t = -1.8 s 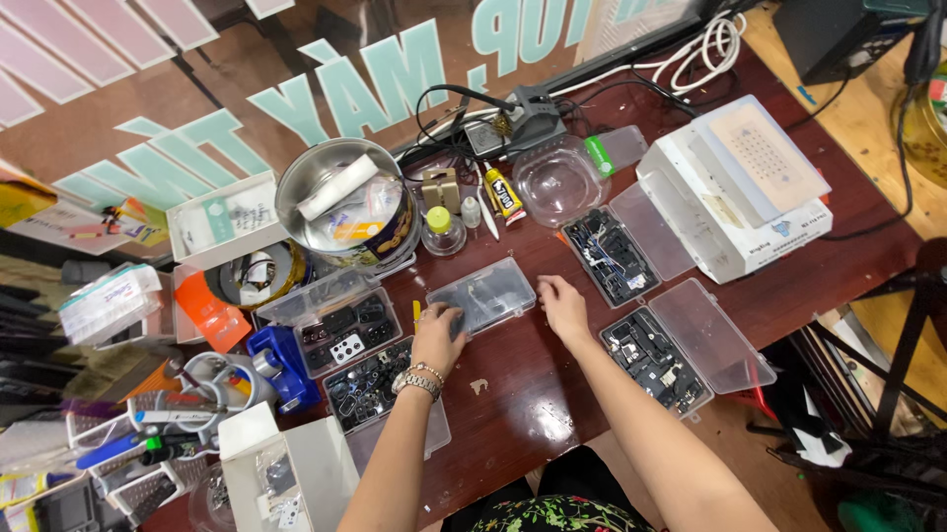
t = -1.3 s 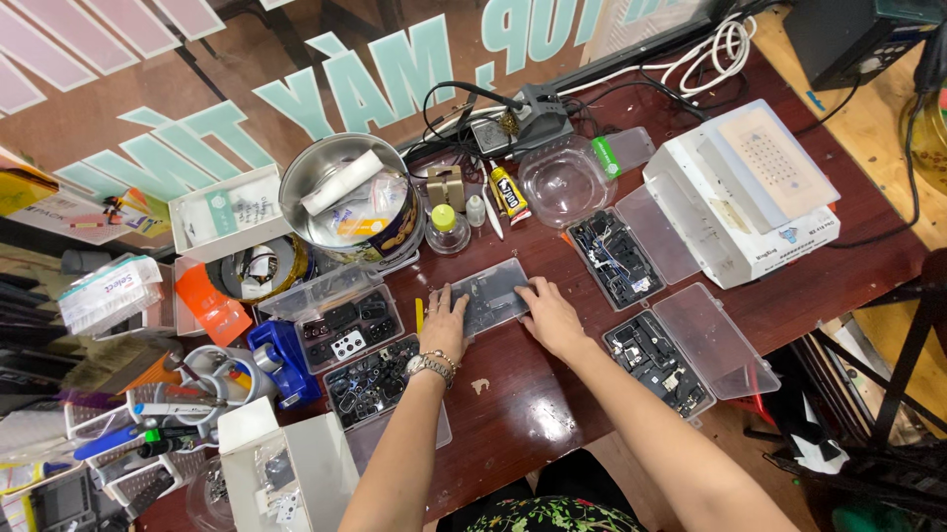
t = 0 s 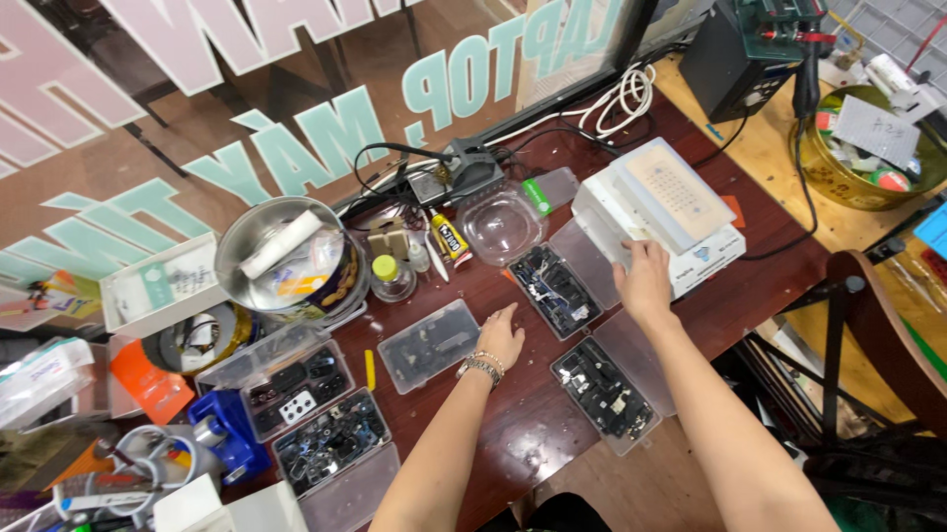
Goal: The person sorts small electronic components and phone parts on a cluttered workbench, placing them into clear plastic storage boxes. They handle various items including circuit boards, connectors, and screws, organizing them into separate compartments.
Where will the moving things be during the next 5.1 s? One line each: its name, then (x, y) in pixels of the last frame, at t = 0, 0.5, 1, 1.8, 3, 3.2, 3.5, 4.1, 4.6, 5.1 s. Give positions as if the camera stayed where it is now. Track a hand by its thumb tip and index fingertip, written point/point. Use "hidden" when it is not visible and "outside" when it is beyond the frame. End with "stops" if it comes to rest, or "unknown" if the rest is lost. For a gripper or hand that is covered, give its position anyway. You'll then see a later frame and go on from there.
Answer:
clear plastic box of black parts and thin wires: (558, 287) (557, 293) (562, 290) (558, 290) (555, 293) (550, 295) (547, 301) (560, 297) stops
left hand: (522, 331)/(514, 303) (542, 332)/(542, 296) (551, 305)/(532, 275) (540, 301)/(527, 284) (523, 305)/(517, 297) (519, 304)/(510, 300) (513, 304)/(502, 299) (525, 302)/(515, 274) (529, 312)/(542, 283) (536, 318)/(539, 282)
right hand: (615, 267)/(625, 245) (615, 266)/(628, 239) (616, 264)/(626, 233) (595, 249)/(614, 225) (558, 323)/(541, 295) (559, 333)/(536, 302) (581, 296)/(567, 279) (602, 263)/(595, 242) (562, 288)/(548, 264) (556, 283)/(553, 263)

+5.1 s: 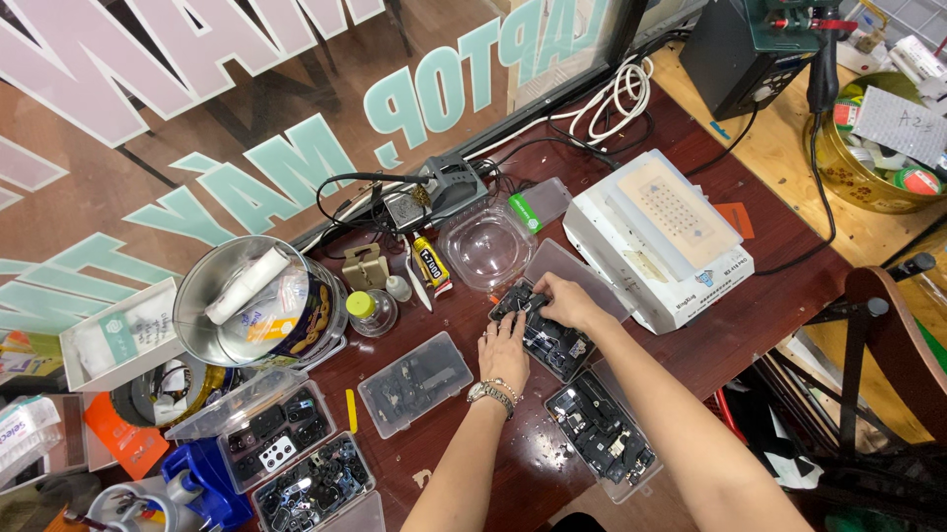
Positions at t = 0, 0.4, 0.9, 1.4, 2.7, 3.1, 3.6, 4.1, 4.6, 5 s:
black phone flex cable part: hidden (545, 298) (556, 296) (560, 310) (500, 340) (473, 416) (461, 425) (465, 421) stops
left hand: (519, 351)/(521, 311) (523, 351)/(519, 306) (504, 333)/(499, 316) (531, 345)/(530, 354) (448, 386)/(422, 357) (383, 419)/(351, 438) (403, 409)/(411, 417) (398, 417)/(409, 421) (408, 417)/(411, 420) (403, 424)/(411, 431)
right hand: (540, 310)/(536, 288) (544, 299)/(544, 292) (575, 280)/(569, 278) (582, 296)/(572, 296) (517, 328)/(507, 324) (457, 394)/(462, 392) (447, 393)/(456, 399) (450, 391)/(455, 397) (447, 385)/(452, 395) (452, 389)/(456, 404)

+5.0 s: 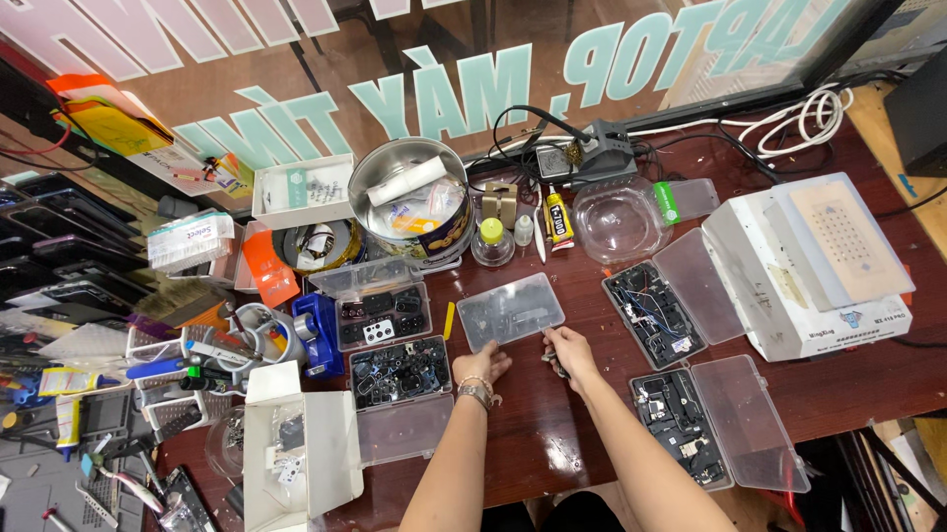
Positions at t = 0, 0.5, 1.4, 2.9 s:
black phone flex cable part: (555, 361) (568, 328) (531, 306) hidden
left hand: (494, 342)/(497, 351) (490, 296)/(489, 288) (494, 291)/(492, 282) (508, 351)/(514, 306)
right hand: (548, 331)/(546, 344) (578, 302)/(568, 303) (550, 311)/(543, 295) (560, 317)/(548, 298)

